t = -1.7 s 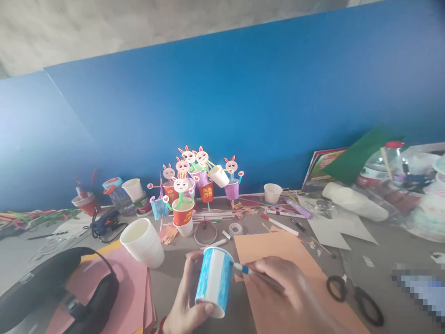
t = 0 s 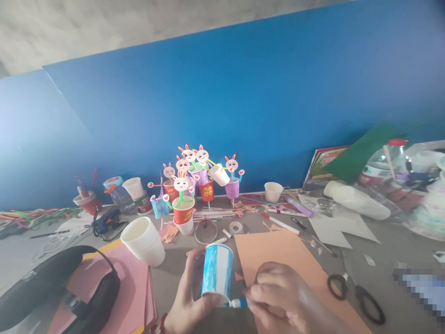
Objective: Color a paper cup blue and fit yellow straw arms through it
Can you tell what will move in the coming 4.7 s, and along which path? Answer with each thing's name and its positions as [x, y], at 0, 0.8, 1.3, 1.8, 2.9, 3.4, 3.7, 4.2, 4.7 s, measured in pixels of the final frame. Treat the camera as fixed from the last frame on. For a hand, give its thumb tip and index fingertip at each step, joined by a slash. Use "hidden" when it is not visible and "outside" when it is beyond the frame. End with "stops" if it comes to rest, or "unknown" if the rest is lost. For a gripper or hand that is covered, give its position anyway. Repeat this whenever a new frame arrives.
blue-colored paper cup: [218, 274] [223, 280] stops
blue marker: [256, 304] [257, 301] [257, 292] [258, 283] [259, 297] [259, 287] [259, 295] [258, 291] [260, 305]
left hand: [218, 298]/[211, 252] [224, 309]/[216, 254] [225, 307]/[216, 254] [225, 305]/[215, 253] [225, 307]/[216, 253] [226, 307]/[216, 254] [229, 309]/[218, 254] [226, 303]/[215, 253] [222, 302]/[214, 252]
right hand: [255, 296]/[252, 315] [257, 287]/[251, 300] [256, 284]/[250, 295] [256, 284]/[252, 294] [256, 289]/[256, 304] [255, 285]/[254, 299] [255, 291]/[257, 307] [256, 289]/[257, 305] [257, 296]/[262, 314]

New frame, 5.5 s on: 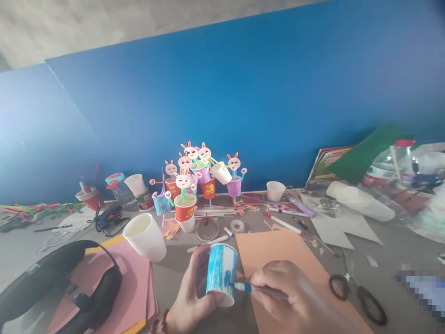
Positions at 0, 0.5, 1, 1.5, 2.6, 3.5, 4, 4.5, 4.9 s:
blue marker: [259, 290] [259, 297] [259, 294] [260, 296] [260, 299] [260, 292] [260, 295] [260, 285] [261, 276]
right hand: [257, 285]/[259, 297] [256, 288]/[259, 303] [258, 290]/[259, 304] [258, 290]/[259, 305] [256, 290]/[258, 307] [257, 291]/[261, 309] [257, 288]/[257, 304] [257, 285]/[257, 299] [258, 274]/[253, 283]

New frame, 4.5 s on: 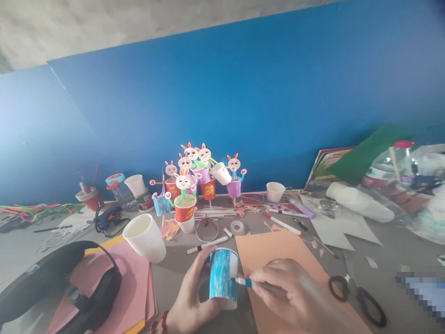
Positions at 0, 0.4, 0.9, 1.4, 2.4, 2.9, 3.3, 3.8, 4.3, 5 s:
blue marker: [260, 287] [261, 278] [260, 296] [260, 300] [259, 300] [259, 301] [259, 291] [258, 294] [260, 292] [259, 302]
left hand: [226, 302]/[218, 251] [226, 303]/[218, 251] [226, 301]/[218, 251] [224, 299]/[214, 250] [221, 295]/[214, 251] [218, 292]/[213, 250] [218, 294]/[212, 250] [227, 296]/[214, 248] [228, 295]/[214, 246] [224, 293]/[214, 248]
right hand: [258, 286]/[257, 300] [258, 275]/[253, 284] [258, 291]/[256, 306] [253, 294]/[260, 307] [252, 294]/[258, 307] [256, 293]/[257, 307] [255, 291]/[258, 304] [256, 290]/[256, 302] [257, 290]/[257, 305] [260, 297]/[258, 313]

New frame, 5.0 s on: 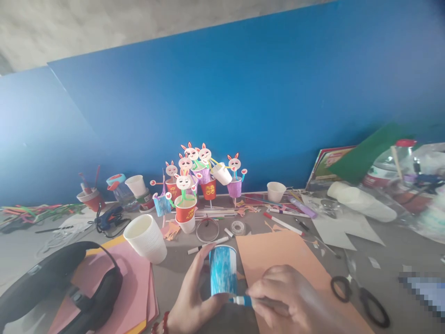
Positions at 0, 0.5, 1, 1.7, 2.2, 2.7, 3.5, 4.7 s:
blue-colored paper cup: [223, 272] [223, 272] [224, 273] [224, 274] [224, 275] [226, 276] [228, 286] [229, 287]
blue marker: [260, 302] [260, 295] [258, 294] [259, 300] [260, 298] [261, 290] [262, 280] [264, 275]
left hand: [225, 293]/[215, 248] [227, 295]/[215, 248] [228, 295]/[217, 247] [222, 295]/[221, 248] [221, 296]/[221, 249] [224, 300]/[215, 251] [229, 309]/[220, 258] [226, 311]/[221, 257]
right hand: [261, 297]/[260, 313] [258, 292]/[256, 304] [255, 288]/[253, 302] [257, 295]/[271, 320] [260, 295]/[273, 316] [260, 288]/[255, 299] [261, 278]/[260, 292] [261, 274]/[261, 288]

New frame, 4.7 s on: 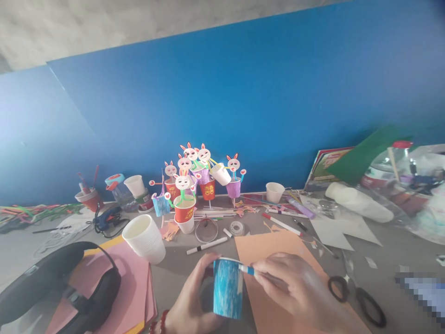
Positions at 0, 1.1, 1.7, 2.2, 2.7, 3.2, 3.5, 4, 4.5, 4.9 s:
blue marker: [263, 276] [262, 289] [263, 273] [261, 291] [261, 280] [262, 284] [263, 274] [259, 296] [261, 274] [262, 272]
right hand: [260, 275]/[260, 289] [260, 282]/[260, 296] [260, 276]/[254, 285] [259, 282]/[256, 294] [259, 279]/[255, 290] [258, 281]/[253, 291] [257, 277]/[253, 285] [258, 281]/[250, 289] [259, 272]/[253, 281] [260, 270]/[260, 281]

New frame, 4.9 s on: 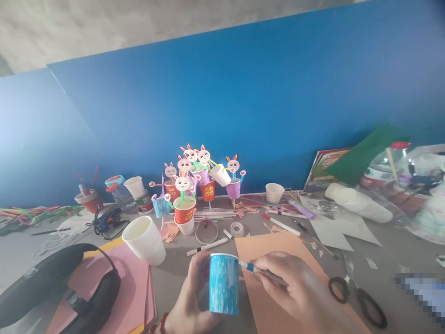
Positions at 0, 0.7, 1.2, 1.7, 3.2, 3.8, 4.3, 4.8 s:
blue marker: [262, 273] [262, 273] [262, 271] [262, 271] [261, 277] [260, 292] [261, 282] [261, 272]
right hand: [260, 271]/[259, 282] [259, 269]/[259, 281] [260, 268]/[260, 280] [259, 269]/[259, 282] [259, 274]/[255, 284] [257, 282]/[257, 297] [260, 280]/[259, 295] [257, 273]/[256, 283]

